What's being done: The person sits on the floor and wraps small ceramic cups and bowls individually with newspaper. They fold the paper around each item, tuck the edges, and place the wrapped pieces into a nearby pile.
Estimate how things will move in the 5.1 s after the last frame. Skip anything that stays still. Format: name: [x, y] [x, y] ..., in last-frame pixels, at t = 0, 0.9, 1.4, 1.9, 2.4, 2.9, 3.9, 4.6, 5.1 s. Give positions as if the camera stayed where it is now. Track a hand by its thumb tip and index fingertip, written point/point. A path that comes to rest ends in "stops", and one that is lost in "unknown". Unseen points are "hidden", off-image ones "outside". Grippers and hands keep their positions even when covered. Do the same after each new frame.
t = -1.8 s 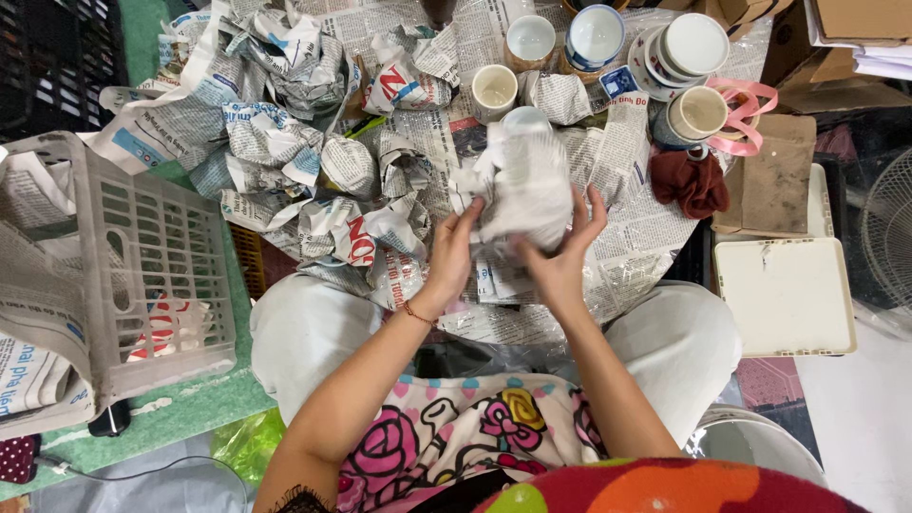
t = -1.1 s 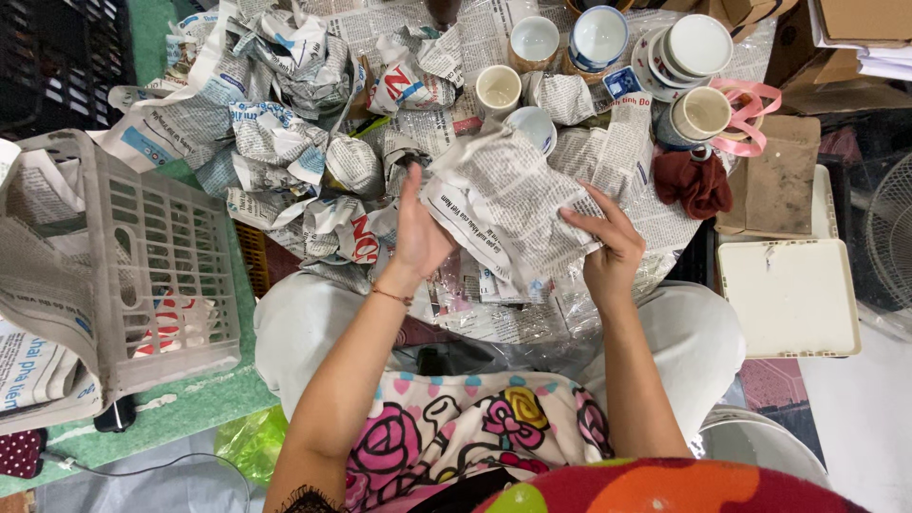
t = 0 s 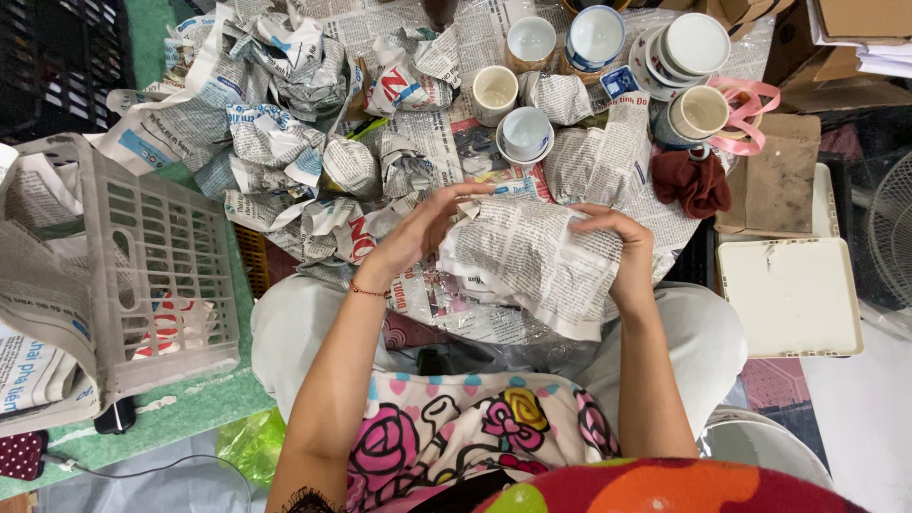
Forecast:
newspaper sheet with blue headline: [532, 259] [529, 236] [524, 241] [516, 236] [514, 254] [539, 214] [538, 239] [508, 268] [507, 261]
left hand: [443, 193]/[483, 189] [463, 193]/[459, 190] [462, 191]/[461, 196] [453, 188]/[444, 187] [466, 191]/[443, 150] [492, 234]/[496, 207] [491, 218]/[486, 197] [514, 234]/[518, 206] [529, 271]/[524, 223]
right hand: [572, 239]/[577, 227] [586, 208]/[594, 192] [599, 209]/[611, 197] [602, 204]/[625, 194] [551, 240]/[551, 242] [569, 232]/[559, 227] [593, 266]/[573, 201] [476, 326]/[501, 263] [539, 265]/[535, 251]

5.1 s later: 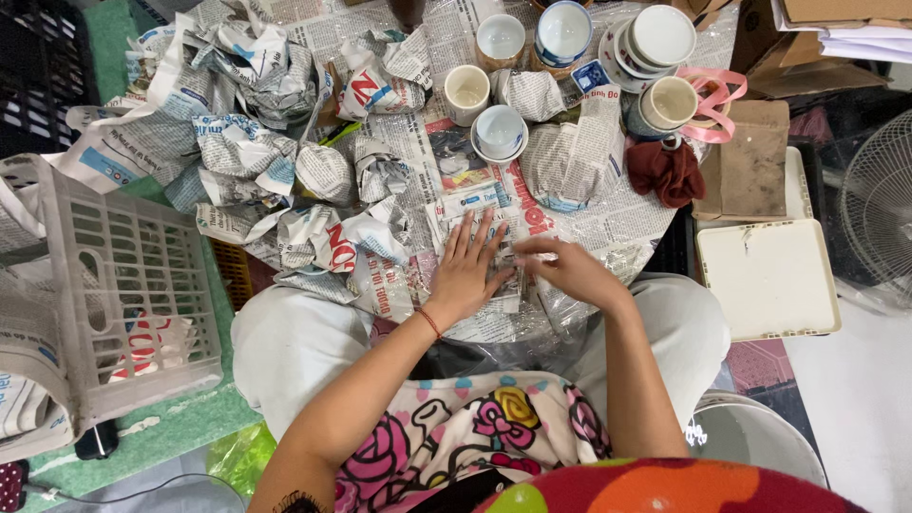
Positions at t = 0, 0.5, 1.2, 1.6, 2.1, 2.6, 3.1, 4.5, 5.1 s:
small newspaper wrapper: [530, 94] [530, 94] [530, 94] [514, 96] [515, 87] [500, 216] [483, 222] [475, 234] [474, 227]
left hand: [511, 271]/[503, 223] [508, 258]/[491, 211] [510, 254]/[491, 207] [500, 255]/[500, 222] [503, 257]/[500, 239] [441, 192]/[482, 195] [464, 212]/[476, 195] [450, 208]/[484, 195] [430, 207]/[467, 198]
right hand: [519, 265]/[516, 251] [576, 208]/[597, 195] [609, 192]/[639, 191] [531, 125]/[536, 69] [538, 121]/[545, 69] [513, 253]/[511, 236] [490, 248]/[500, 218] [503, 239]/[512, 214] [517, 265]/[508, 260]

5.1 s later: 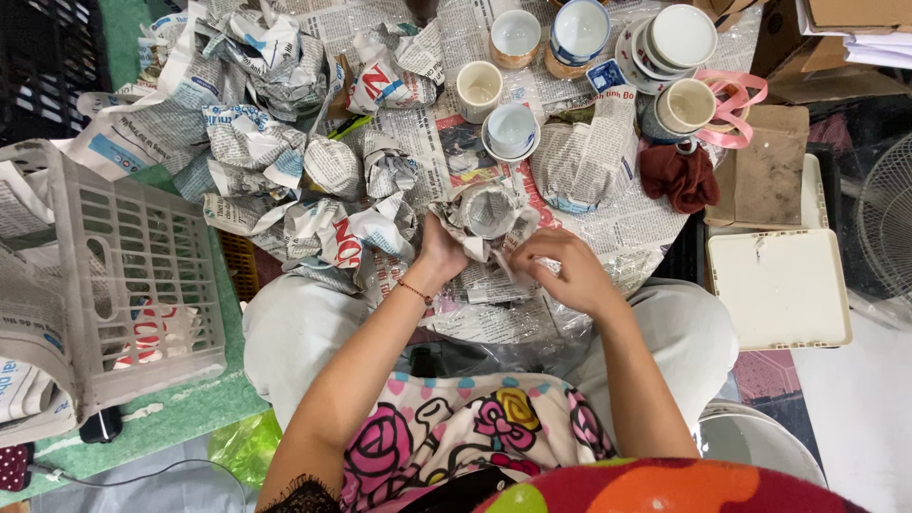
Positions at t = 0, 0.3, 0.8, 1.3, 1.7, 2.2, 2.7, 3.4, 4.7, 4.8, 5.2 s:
small newspaper wrapper: [484, 221] [494, 231] [507, 239] [506, 227] [496, 217] [495, 216] [513, 217] [511, 241] [512, 230] [518, 230] [530, 242]
small pale blue ceramic cup: hidden hidden hidden hidden hidden [507, 232] [557, 79] [541, 90] stops
left hand: [438, 201]/[476, 192] [462, 192]/[497, 195] [479, 201]/[502, 201] [461, 196]/[487, 204] [462, 204]/[483, 203] [462, 209]/[481, 209] [465, 206]/[488, 203] [457, 192]/[498, 187] [462, 197]/[479, 182] [468, 202]/[482, 182] [470, 222]/[492, 207]
right hand: [526, 261]/[517, 256] [505, 248]/[515, 222] [534, 214]/[540, 208] [582, 206]/[581, 200] [526, 240]/[523, 220] [516, 264]/[520, 249] [558, 109]/[559, 97] [594, 181]/[573, 159] [566, 223]/[557, 193] [574, 225]/[561, 212] [589, 214]/[583, 203]

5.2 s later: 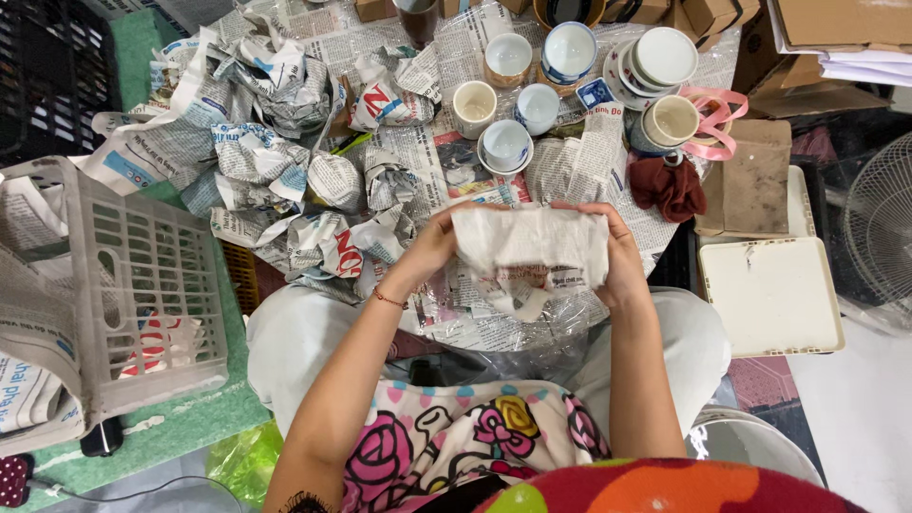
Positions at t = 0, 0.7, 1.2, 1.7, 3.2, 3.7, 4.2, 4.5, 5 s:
small newspaper wrapper: [530, 248] [529, 251] [523, 238] [533, 218] [525, 275] [538, 259] [528, 259] [524, 246] [522, 234]
left hand: [472, 230]/[493, 216] [454, 220]/[467, 208] [473, 216]/[459, 187] [480, 218]/[456, 176] [484, 247]/[492, 221] [490, 253]/[496, 234] [484, 239]/[500, 217] [470, 209]/[496, 203] [487, 213]/[491, 209]
right hand: [586, 222]/[580, 211] [569, 235]/[574, 224] [573, 239]/[558, 233] [591, 217]/[591, 190] [563, 242]/[563, 212] [559, 240]/[557, 218] [555, 251]/[550, 240] [566, 241]/[549, 241] [555, 239]/[561, 197]

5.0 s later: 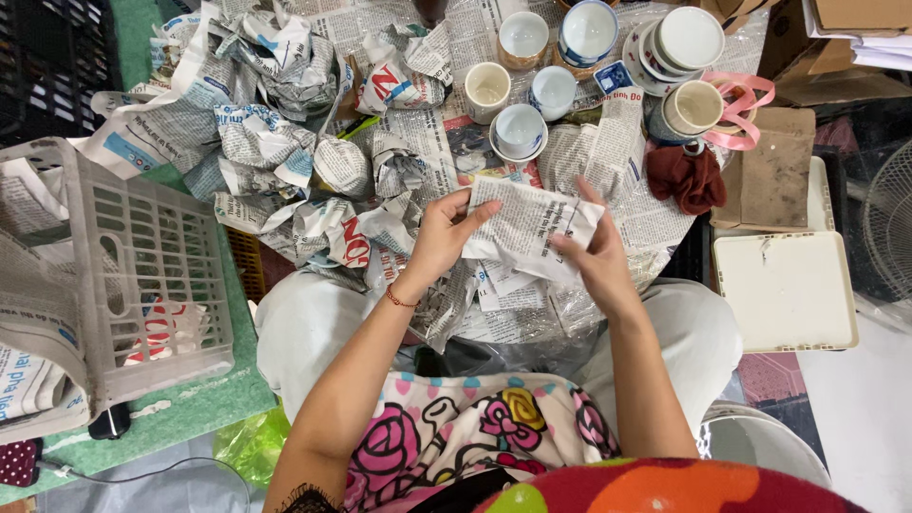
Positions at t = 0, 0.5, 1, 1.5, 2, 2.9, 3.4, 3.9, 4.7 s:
newspaper sheet with blue headline: [443, 304] [416, 294] [408, 300] [451, 236] [484, 218] [507, 243] [500, 235] stops
small newspaper wrapper: [532, 228] [501, 249] [499, 248] [501, 243] [523, 227] hidden hidden hidden hidden
large newspaper wrapper: [590, 154] [590, 154] [590, 154] [590, 154] [590, 154] [590, 154] [604, 164] [604, 163] [612, 157]
left hand: [497, 206]/[501, 201] [463, 347]/[439, 277] [436, 307]/[441, 267] [434, 277]/[437, 231] [516, 259]/[500, 213] [516, 255]/[543, 219] [523, 256]/[534, 210] [525, 255]/[534, 202] [530, 258]/[536, 206]
right hand: [566, 234]/[574, 190] [481, 304]/[481, 261] [492, 317]/[479, 253] [482, 314]/[483, 247] [499, 299]/[501, 250] [632, 198]/[622, 197] [645, 174]/[629, 194] [643, 149]/[648, 163] [659, 159]/[633, 168]

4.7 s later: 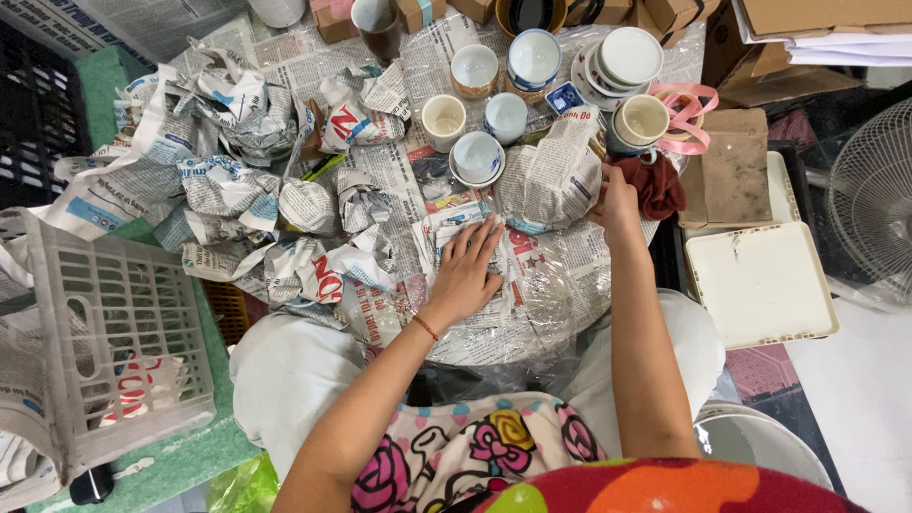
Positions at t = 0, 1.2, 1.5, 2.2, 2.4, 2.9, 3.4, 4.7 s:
large newspaper wrapper: [551, 178] [566, 230] [564, 232] [564, 250] [562, 255] [570, 244] [557, 233] [562, 245]
white ceramic bowl with blue pattern: hidden hidden hidden [560, 246] [560, 246] [569, 238] [585, 229] [578, 153]
left hand: [499, 276]/[499, 226] [521, 300]/[487, 235] [521, 301]/[488, 221] [501, 284]/[502, 257] [497, 283]/[493, 273] [499, 286]/[493, 279] [501, 288]/[494, 277] [503, 303]/[507, 292]
right hand: [612, 169]/[590, 180] [538, 264]/[530, 242] [521, 288]/[543, 247] [511, 307]/[522, 309] [539, 291]/[542, 291] [594, 269]/[614, 265] [640, 262]/[629, 250] [617, 183]/[616, 163]

